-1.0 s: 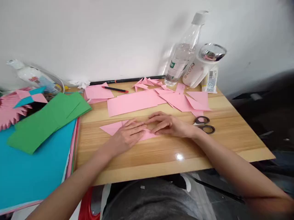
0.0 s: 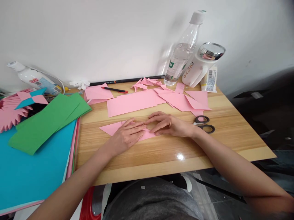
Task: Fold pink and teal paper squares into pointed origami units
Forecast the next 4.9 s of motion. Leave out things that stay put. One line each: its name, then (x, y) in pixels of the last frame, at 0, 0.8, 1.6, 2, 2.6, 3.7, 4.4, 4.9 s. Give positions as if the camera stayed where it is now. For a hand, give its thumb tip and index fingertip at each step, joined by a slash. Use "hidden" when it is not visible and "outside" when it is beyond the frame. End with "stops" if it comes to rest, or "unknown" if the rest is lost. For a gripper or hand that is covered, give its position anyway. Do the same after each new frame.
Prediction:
pink folded paper unit: (130, 130) (128, 130) (120, 132) (120, 132) (121, 132) (121, 134) (118, 137) (119, 137)
left hand: (154, 136)/(160, 134) (154, 136)/(159, 135) (156, 140)/(158, 138) (151, 146)/(155, 143) (157, 152)/(152, 149) (156, 152)/(152, 147) (155, 152)/(155, 143) (154, 153)/(156, 144)
right hand: (168, 135)/(163, 135) (169, 133)/(168, 136) (163, 134)/(161, 136) (165, 133)/(163, 136) (150, 123)/(149, 125) (145, 119)/(140, 124) (168, 131)/(169, 133) (162, 131)/(161, 131)

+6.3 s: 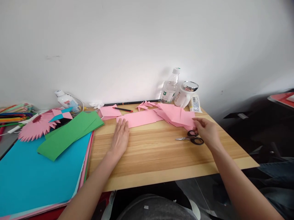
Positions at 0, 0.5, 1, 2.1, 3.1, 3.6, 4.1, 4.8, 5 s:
pink folded paper unit: (177, 116) (180, 116) (183, 117) stops
pink paper strip: (139, 119) (138, 120) (140, 135) (145, 142) (146, 145) stops
left hand: (140, 130)/(142, 122) (138, 129)/(142, 131) (141, 146)/(147, 144) (145, 161)/(146, 152) (136, 152)/(143, 145) (139, 159)/(147, 150) (136, 156)/(145, 146) (139, 161)/(144, 152) (141, 161)/(145, 151)

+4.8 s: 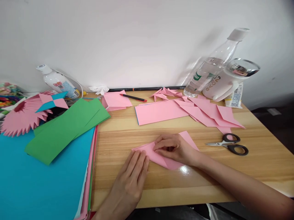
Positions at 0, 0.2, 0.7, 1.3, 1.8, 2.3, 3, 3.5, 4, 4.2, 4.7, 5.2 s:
pink paper strip: (167, 153) (168, 152) (169, 153) (169, 152) (169, 152) (168, 150) (170, 141) stops
left hand: (155, 172)/(162, 159) (158, 172)/(162, 158) (157, 174)/(162, 159) (159, 174)/(163, 157) (159, 175)/(162, 157) (160, 167)/(162, 154) (161, 153)/(164, 143) (158, 155)/(164, 145) (157, 153)/(164, 144) (157, 154)/(164, 144) (158, 159)/(164, 145) (158, 159)/(164, 145)
right hand: (169, 150)/(166, 152) (170, 149)/(167, 152) (171, 147)/(168, 151) (172, 147)/(170, 151) (173, 147)/(170, 152) (173, 143)/(171, 147) (174, 135)/(173, 138) (174, 134)/(170, 136) (173, 134)/(169, 134) (173, 134)/(169, 135) (173, 134)/(171, 137) (173, 133)/(171, 138)

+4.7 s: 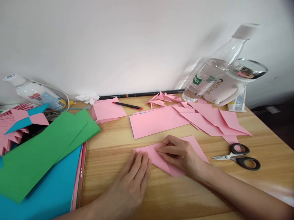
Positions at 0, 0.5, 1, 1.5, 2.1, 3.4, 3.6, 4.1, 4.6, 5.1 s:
pink paper strip: (170, 158) (170, 158) (171, 157) (170, 157) (168, 158) (167, 157) (168, 156) (168, 154) (169, 155) (158, 161)
left hand: (157, 183)/(163, 164) (157, 182)/(163, 164) (158, 181)/(163, 162) (159, 176)/(160, 158) (160, 173)/(158, 157) (164, 217)/(171, 172) (164, 205)/(163, 161) (159, 180)/(162, 159) (150, 165)/(150, 152) (153, 163)/(154, 157)
right hand: (173, 151)/(171, 155) (173, 151)/(171, 155) (173, 150)/(170, 155) (173, 150)/(172, 155) (174, 151)/(170, 153) (170, 166)/(171, 169) (172, 168)/(173, 170) (183, 177)/(186, 180) (183, 176)/(186, 181) (176, 185)/(177, 191)

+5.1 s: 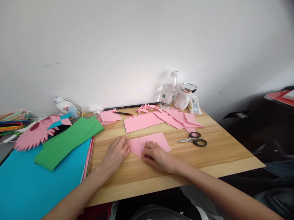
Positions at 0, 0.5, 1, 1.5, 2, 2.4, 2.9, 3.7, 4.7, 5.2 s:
left hand: (143, 146)/(144, 144) (147, 146)/(147, 147) (154, 143)/(152, 144) (157, 146)/(157, 141) (159, 149)/(158, 140) (158, 147)/(157, 135) (155, 142)/(157, 137) (156, 142)/(158, 135) stops
right hand: (157, 157)/(157, 161) (170, 133)/(166, 129) (168, 140)/(166, 135) (167, 141)/(164, 136) (165, 138)/(162, 132) (162, 148)/(158, 144) (162, 146)/(156, 141) (160, 147)/(155, 140) (164, 146)/(154, 144) (163, 147)/(155, 145)

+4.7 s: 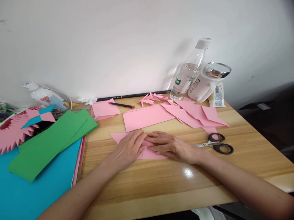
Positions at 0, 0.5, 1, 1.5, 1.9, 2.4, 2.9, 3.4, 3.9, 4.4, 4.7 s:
right hand: (170, 153)/(158, 150) (169, 154)/(158, 151) (169, 156)/(159, 152) (168, 156)/(159, 153) (173, 156)/(165, 153) (176, 157)/(165, 154) (176, 157)/(165, 154) (176, 158)/(166, 155) stops

